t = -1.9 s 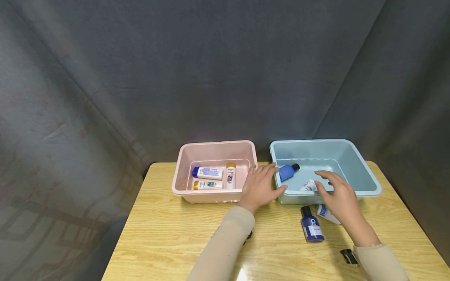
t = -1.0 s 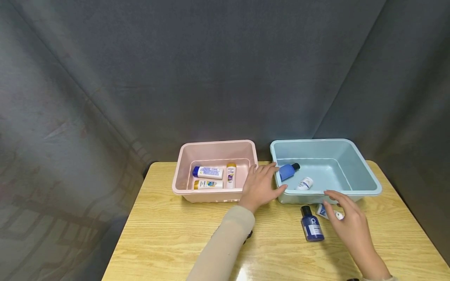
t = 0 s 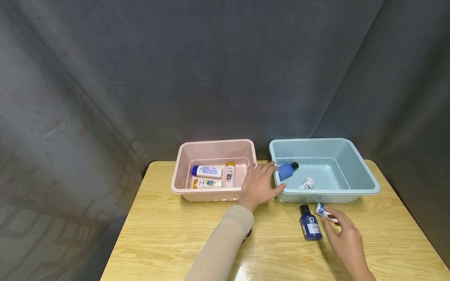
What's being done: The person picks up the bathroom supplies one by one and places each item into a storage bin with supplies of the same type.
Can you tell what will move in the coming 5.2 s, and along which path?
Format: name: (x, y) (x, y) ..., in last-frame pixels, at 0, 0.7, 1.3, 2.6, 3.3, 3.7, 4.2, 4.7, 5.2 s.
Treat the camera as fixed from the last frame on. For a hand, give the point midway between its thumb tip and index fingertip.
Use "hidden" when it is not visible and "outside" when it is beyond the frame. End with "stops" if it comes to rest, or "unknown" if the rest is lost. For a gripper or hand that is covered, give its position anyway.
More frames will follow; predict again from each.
dark blue bottle with black cap and white label: (310, 224) (310, 224) (310, 224) (309, 223) (309, 223) (316, 224) (327, 223) (335, 222) (342, 213)
right hand: (329, 217) (321, 224) (317, 223) (314, 223) (315, 224) (319, 225) (329, 224) (339, 222) (344, 212)

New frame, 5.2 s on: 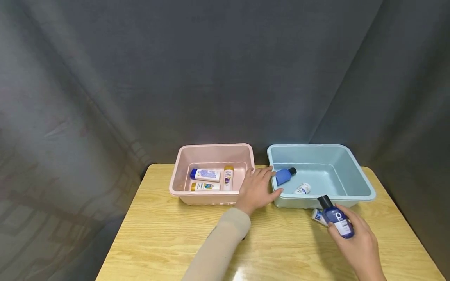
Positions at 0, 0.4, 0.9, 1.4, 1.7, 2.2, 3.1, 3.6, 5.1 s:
dark blue bottle with black cap and white label: (337, 218) (341, 208) (335, 195) (338, 184) (340, 179) (339, 175) (332, 171) (327, 172) (320, 178)
right hand: (339, 217) (343, 208) (338, 196) (342, 184) (345, 179) (342, 175) (335, 172) (330, 172) (324, 179)

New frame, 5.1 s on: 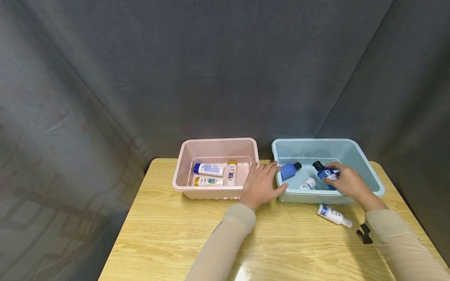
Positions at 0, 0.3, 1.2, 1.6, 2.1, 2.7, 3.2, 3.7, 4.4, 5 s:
dark blue bottle with black cap and white label: (326, 173) (326, 175) (328, 181) (325, 183) stops
right hand: (330, 174) (329, 175) (335, 171) (340, 171) (343, 173) (351, 184) (355, 200) (359, 211) (357, 217) (347, 216)

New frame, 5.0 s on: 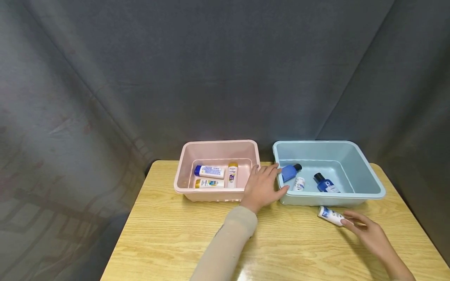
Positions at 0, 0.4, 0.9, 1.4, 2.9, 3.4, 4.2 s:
slim white spray bottle with blue label: (335, 217) (335, 217) (335, 217) (335, 217) (340, 216) (343, 216) (350, 212)
right hand: (349, 218) (345, 217) (339, 215) (338, 217) (344, 218) (346, 217) (354, 214)

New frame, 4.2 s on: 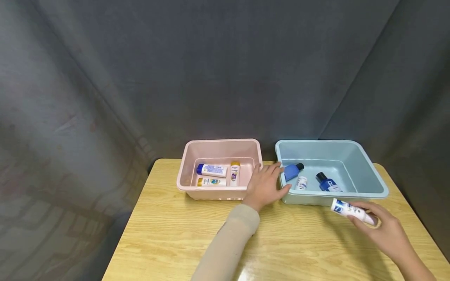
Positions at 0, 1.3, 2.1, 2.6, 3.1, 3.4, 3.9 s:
slim white spray bottle with blue label: (353, 212) (359, 195) (346, 183) (335, 176) (331, 176) (329, 178) (330, 180)
right hand: (356, 214) (363, 195) (352, 184) (340, 177) (335, 176) (333, 178) (333, 180)

